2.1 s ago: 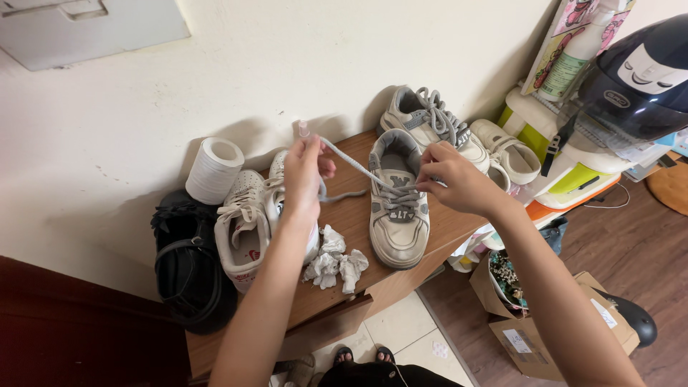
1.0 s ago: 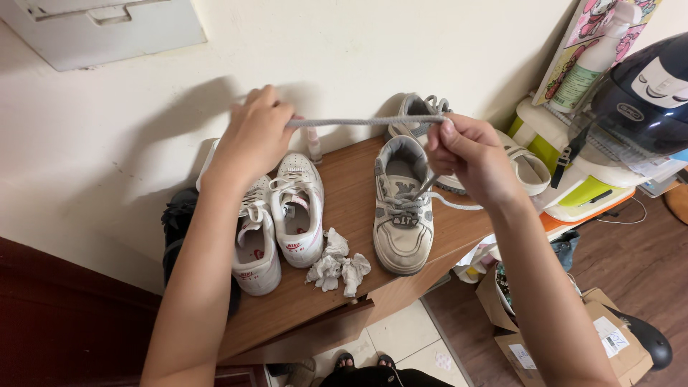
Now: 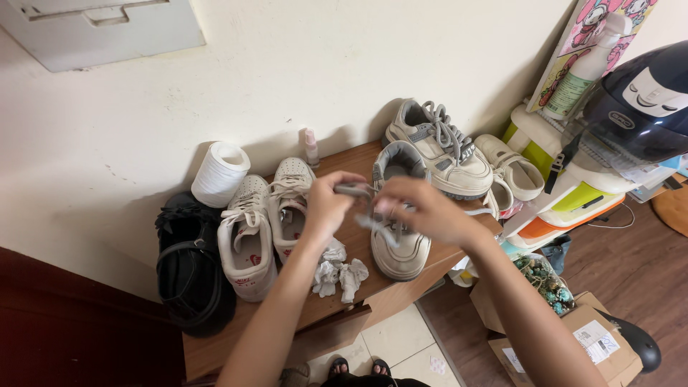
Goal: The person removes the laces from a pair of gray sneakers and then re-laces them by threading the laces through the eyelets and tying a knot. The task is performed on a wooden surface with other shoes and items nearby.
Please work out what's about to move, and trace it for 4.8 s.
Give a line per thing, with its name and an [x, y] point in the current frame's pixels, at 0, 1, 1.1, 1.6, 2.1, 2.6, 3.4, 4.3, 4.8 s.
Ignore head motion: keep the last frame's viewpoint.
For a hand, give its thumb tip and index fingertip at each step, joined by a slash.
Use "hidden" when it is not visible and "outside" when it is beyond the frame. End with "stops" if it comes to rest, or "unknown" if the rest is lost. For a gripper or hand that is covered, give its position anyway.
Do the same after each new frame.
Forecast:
gray shoelace: [371, 207] [379, 223] [381, 224] [380, 222] [385, 211] [403, 193] [407, 191] [409, 200] [408, 202]
left hand: [359, 187]/[364, 180] [381, 203]/[381, 190] [369, 209]/[388, 181] [363, 200]/[384, 187] [375, 199]/[387, 189] [369, 200]/[373, 194] [373, 201]/[376, 192] [389, 202]/[391, 196] [390, 203]/[386, 198]
right hand: [380, 209]/[379, 209] [394, 198]/[391, 191] [395, 197]/[392, 190] [406, 188]/[405, 187] [408, 187]/[404, 173] [538, 110]/[535, 107] [428, 159]/[427, 160] [426, 207]/[430, 201] [420, 206]/[425, 200]

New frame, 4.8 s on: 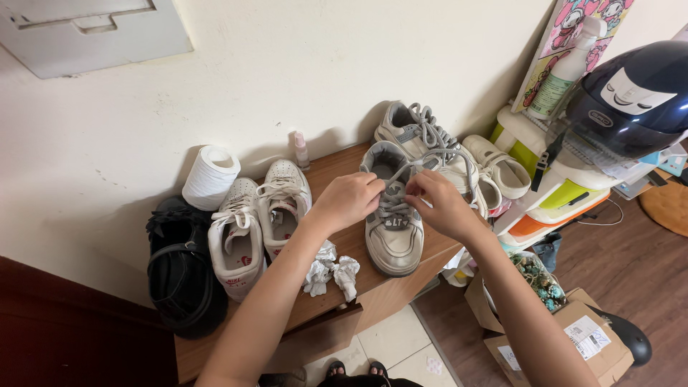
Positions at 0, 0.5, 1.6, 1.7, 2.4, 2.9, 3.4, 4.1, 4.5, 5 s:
gray shoelace: [396, 197] [394, 198] [393, 198] [393, 198] [393, 200] [392, 203] [399, 207] [396, 195] [415, 185] [419, 218]
left hand: [379, 198]/[375, 193] [381, 198]/[378, 194] [393, 200]/[387, 197] [392, 202]/[387, 199] [389, 205]/[389, 201] [389, 210]/[384, 210] [392, 204]/[389, 210] [381, 206]/[387, 195] [370, 199]/[371, 194] [373, 191]/[381, 182]
right hand: [407, 200]/[412, 194] [401, 194]/[401, 195] [394, 196]/[392, 203] [394, 196]/[393, 201] [396, 195]/[394, 198] [395, 198]/[395, 204] [400, 199]/[399, 203] [395, 185]/[399, 178] [481, 124]/[486, 114] [545, 154]/[537, 149]

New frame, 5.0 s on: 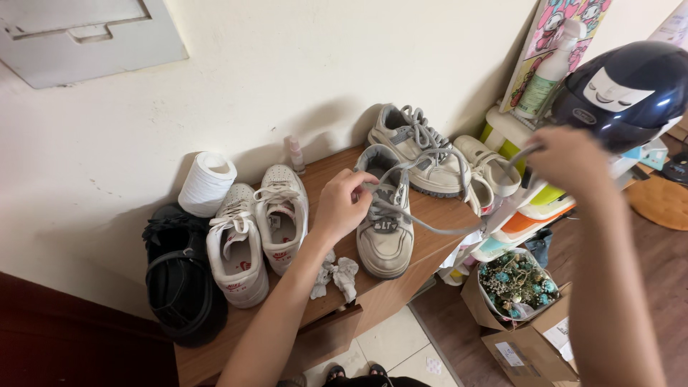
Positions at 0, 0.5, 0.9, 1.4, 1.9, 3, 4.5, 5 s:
gray shoelace: [414, 218] [422, 215] [416, 215] [412, 213] [407, 208] [397, 224] [361, 163] [384, 201]
left hand: [368, 193]/[376, 183] [392, 203]/[389, 202] [389, 203]/[388, 202] [389, 202]/[393, 200] [391, 203]/[395, 198] [377, 195]/[384, 187] [265, 93]/[272, 90] [379, 182]/[379, 181]
right hand: [534, 152]/[526, 148] [444, 190]/[437, 187] [415, 198]/[410, 195] [411, 197]/[414, 197] [407, 197]/[411, 193] [397, 197]/[396, 195] [411, 199]/[409, 197] [405, 200]/[403, 197]

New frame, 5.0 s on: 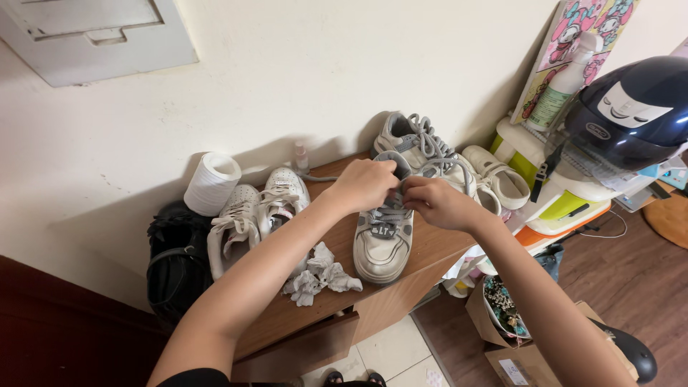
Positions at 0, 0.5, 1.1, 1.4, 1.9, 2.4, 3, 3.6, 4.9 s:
gray shoelace: [389, 206] [389, 207] [385, 200] [383, 200] [386, 198] [369, 185] [373, 165] [364, 169] [363, 220]
left hand: [385, 187]/[385, 186] [383, 195]/[390, 195] [377, 180]/[373, 166] [372, 193]/[376, 166] [371, 197]/[365, 183] [309, 152]/[308, 149] [344, 125]/[343, 128] [339, 156]/[353, 167] [359, 189]/[355, 187]
right hand: [410, 207]/[408, 204] [407, 206]/[406, 204] [402, 185]/[404, 187] [397, 197]/[389, 189] [391, 192]/[393, 193] [392, 180]/[395, 191] [394, 185]/[392, 196] [374, 180]/[372, 191] [383, 193]/[378, 187]

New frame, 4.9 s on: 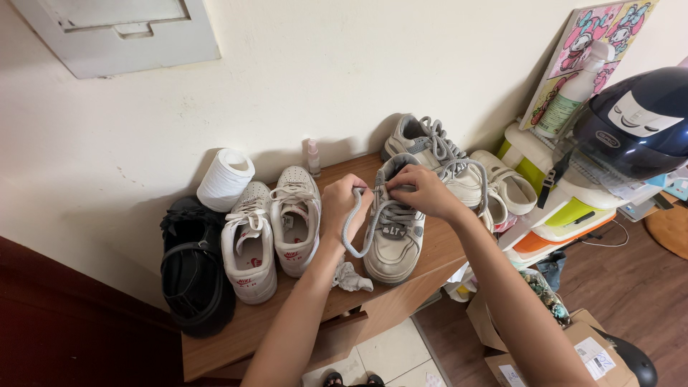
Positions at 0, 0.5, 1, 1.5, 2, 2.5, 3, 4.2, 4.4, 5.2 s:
gray shoelace: [373, 220] [374, 216] [372, 209] [378, 213] [401, 191] [403, 200] [404, 199] [412, 186] [413, 191] [411, 195]
left hand: [370, 190]/[366, 188] [379, 190]/[378, 189] [385, 191]/[390, 174] [389, 194]/[389, 186] [392, 196]/[387, 187] [395, 196]/[388, 190] [390, 198]/[386, 190] [401, 191]/[394, 176] [392, 163]/[396, 170] [369, 133]/[367, 129]
right hand: [393, 194]/[388, 187] [392, 195]/[389, 188] [390, 195]/[393, 191] [396, 190]/[398, 190] [425, 162]/[430, 154] [430, 180]/[425, 181] [414, 180]/[411, 168] [429, 153]/[426, 161] [415, 153]/[410, 154] [478, 181]/[475, 179]

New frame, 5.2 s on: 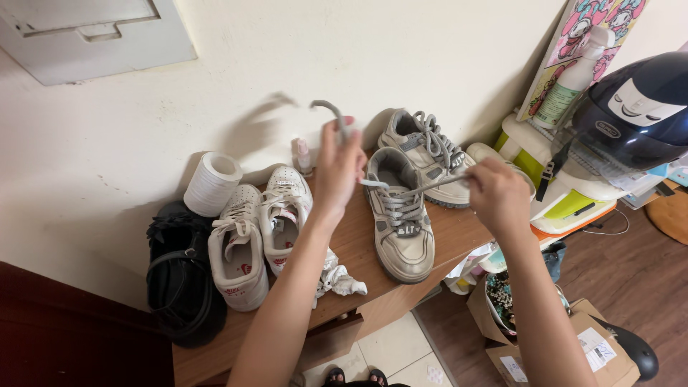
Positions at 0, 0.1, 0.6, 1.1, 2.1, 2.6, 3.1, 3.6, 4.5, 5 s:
gray and white sneaker: [400, 217] [400, 217] [408, 219] [402, 218] [402, 221] [403, 219] [401, 223] [392, 218] [386, 215] [384, 219]
gray shoelace: [403, 193] [410, 191] [439, 192] [443, 206] [423, 213] [434, 200] [429, 220] [407, 199] [406, 201] [404, 205]
left hand: [358, 132]/[357, 127] [389, 144]/[377, 127] [393, 164]/[406, 158] [401, 194]/[408, 191] [400, 196]/[410, 186] [408, 192]/[409, 190] [399, 192]/[405, 192] [376, 160]/[379, 166] [389, 169]/[388, 176] [399, 177]/[407, 170]
right hand: [472, 178]/[468, 175] [502, 167]/[499, 167] [617, 159]/[562, 157] [448, 187]/[446, 186] [419, 192]/[420, 186] [460, 158]/[449, 155] [416, 189]/[405, 186] stops

